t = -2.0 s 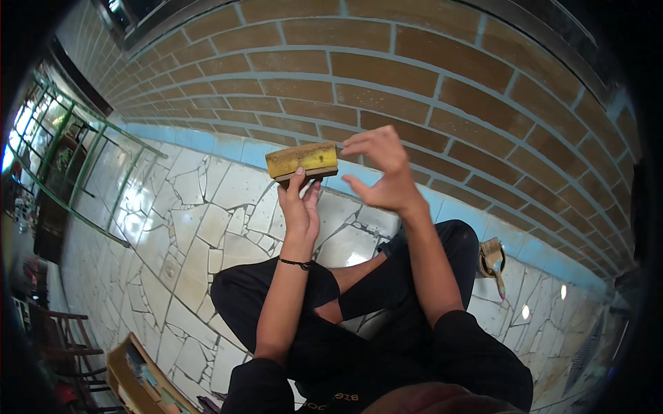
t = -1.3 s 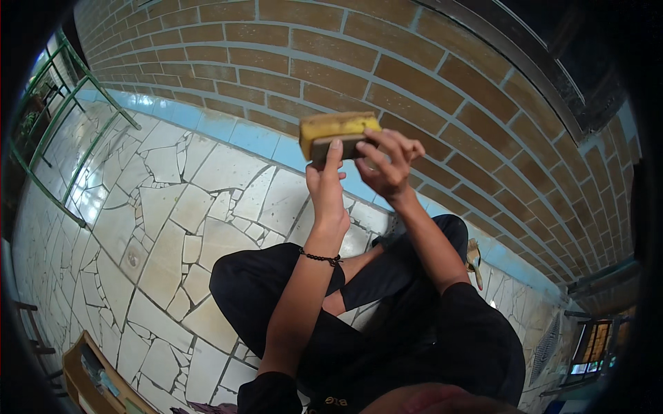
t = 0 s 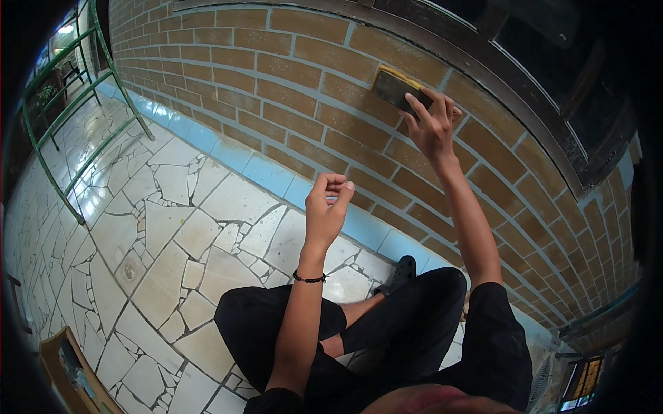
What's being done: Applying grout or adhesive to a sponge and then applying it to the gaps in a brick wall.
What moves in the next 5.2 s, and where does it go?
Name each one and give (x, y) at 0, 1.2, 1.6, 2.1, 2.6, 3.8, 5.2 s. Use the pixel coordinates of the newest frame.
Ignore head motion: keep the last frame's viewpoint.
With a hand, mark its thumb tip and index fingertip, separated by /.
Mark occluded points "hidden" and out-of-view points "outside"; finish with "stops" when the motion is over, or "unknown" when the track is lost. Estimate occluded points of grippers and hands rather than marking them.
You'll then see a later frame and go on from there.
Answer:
yellow sponge with dark backing: (402, 91) (398, 86) (395, 87) (394, 85) (389, 80) (389, 80) (420, 122)
left hand: (350, 183)/(346, 181) (350, 186)/(344, 185) (352, 191)/(345, 190) (350, 187)/(344, 186) (350, 191)/(345, 190) (345, 198)/(341, 197) (367, 219)/(357, 211)
right hand: (405, 116)/(406, 97) (402, 112)/(393, 93) (403, 108)/(393, 94) (401, 105)/(395, 90) (397, 105)/(380, 86) (398, 105)/(377, 89) (426, 148)/(418, 125)

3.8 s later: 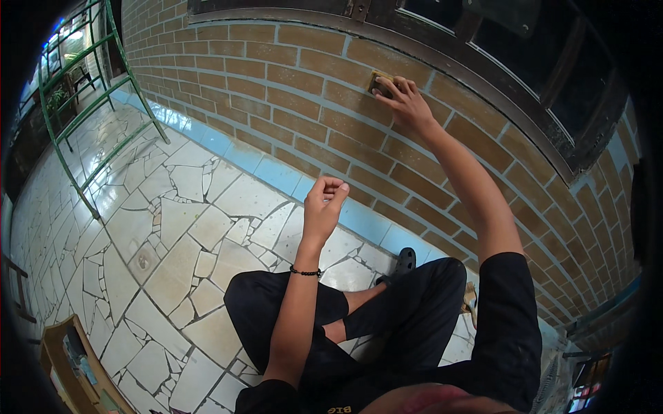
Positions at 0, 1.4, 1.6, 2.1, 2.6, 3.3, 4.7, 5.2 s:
yellow sponge with dark backing: (384, 86) (409, 119) (401, 138) (376, 198) (372, 188) (410, 109) (419, 111) (416, 109)
left hand: (345, 186)/(342, 186) (364, 203)/(357, 198) (370, 209)/(363, 187) (368, 221)/(371, 205) (359, 202)/(355, 179) (389, 117)/(420, 96) (396, 117)/(429, 97) (394, 118)/(427, 96)
right hand: (393, 107)/(374, 94) (416, 142)/(407, 121) (397, 159)/(419, 130) (371, 212)/(399, 203) (361, 226)/(392, 205) (391, 229)/(400, 219) (386, 226)/(393, 218) (386, 227)/(394, 219)

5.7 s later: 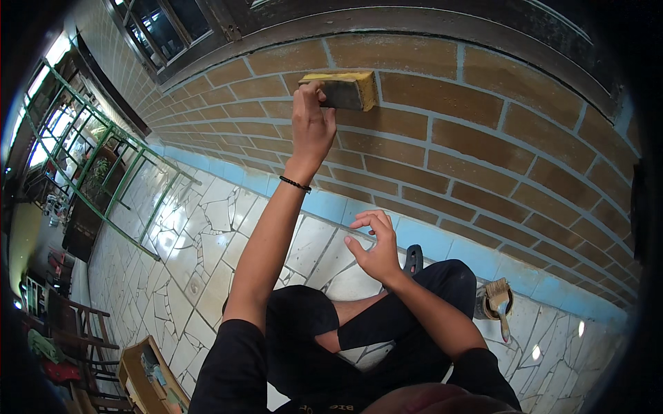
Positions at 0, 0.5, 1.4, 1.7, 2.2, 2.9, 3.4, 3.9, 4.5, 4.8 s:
yellow sponge with dark backing: (340, 91) (342, 91) (350, 86) (350, 86) (350, 86) (347, 87) (350, 84) (352, 89) (329, 124) (327, 216)
left hand: (332, 109)/(327, 79) (339, 104)/(333, 102) (373, 94)/(347, 100) (371, 96)/(347, 101) (370, 93)/(350, 100) (368, 94)/(343, 101) (371, 95)/(349, 93) (343, 106)/(346, 81) (327, 146)/(310, 121) (316, 223)/(317, 219)
right hand: (349, 240)/(356, 228) (347, 242)/(354, 230) (348, 240)/(354, 227) (348, 235)/(355, 225) (384, 205)/(377, 214) (376, 219)/(373, 229) (368, 217)/(369, 225) (366, 220)/(369, 226) (361, 227)/(364, 230) (349, 251)/(341, 239)

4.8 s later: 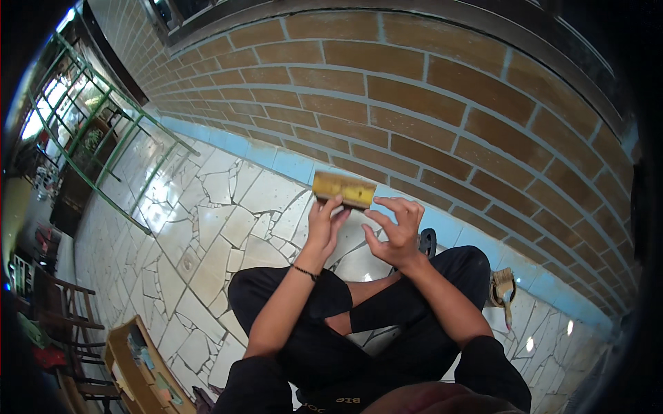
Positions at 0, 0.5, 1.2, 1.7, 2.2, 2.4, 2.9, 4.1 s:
yellow sponge with dark backing: (344, 190) (343, 211) (312, 106) (308, 81) (309, 80) stops
left hand: (334, 197)/(332, 193) (337, 210)/(342, 218) (286, 189)/(293, 186) (270, 179)/(280, 171) (275, 180)/(287, 172) (277, 179)/(290, 173) (281, 179)/(293, 176) (281, 180)/(294, 177)
right hand: (369, 227)/(366, 214) (358, 231)/(344, 224) (331, 126)/(315, 119) (324, 101)/(309, 94) (324, 99)/(308, 92) (324, 99)/(309, 91) (324, 99)/(309, 91) (326, 91)/(309, 86)

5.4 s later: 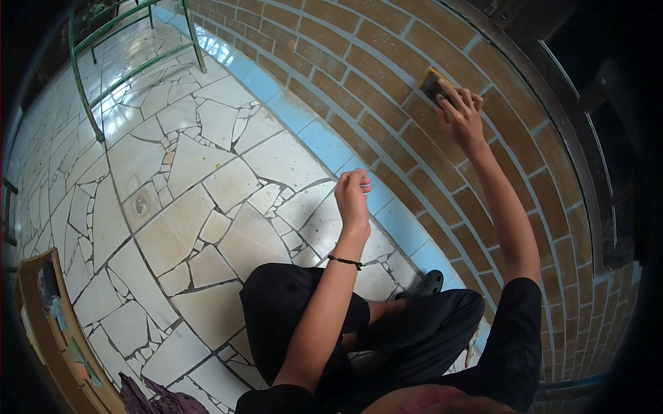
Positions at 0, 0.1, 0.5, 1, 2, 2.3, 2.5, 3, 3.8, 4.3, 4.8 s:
yellow sponge with dark backing: (440, 90) (444, 88) (443, 87) (447, 87) (439, 84) (437, 84) (439, 83) (438, 86) (439, 88) (412, 114) (394, 170)
right hand: (442, 110)/(442, 99) (445, 110)/(444, 100) (450, 109)/(432, 91) (451, 108)/(431, 90) (437, 101)/(431, 90) (437, 103)/(430, 90) (437, 105)/(432, 94) (440, 109)/(435, 94) (439, 105)/(438, 96) (416, 139)/(419, 131) (389, 202)/(399, 197)

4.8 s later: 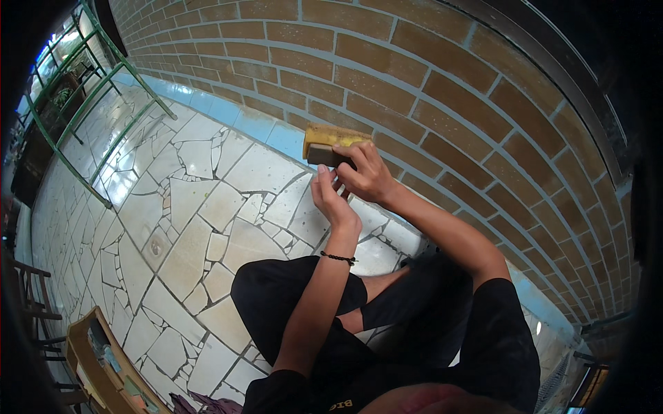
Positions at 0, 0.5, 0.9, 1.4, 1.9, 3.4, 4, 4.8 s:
yellow sponge with dark backing: (334, 146) (319, 156) (369, 82) (389, 69) stops
left hand: (318, 166)/(328, 167) (317, 159)/(306, 157) (363, 103)/(379, 73) (381, 87)/(403, 63) stops
right hand: (341, 177)/(347, 170) (358, 222)/(368, 221) (360, 257)/(358, 246) (355, 263)/(351, 254) (356, 265)/(352, 256) stops

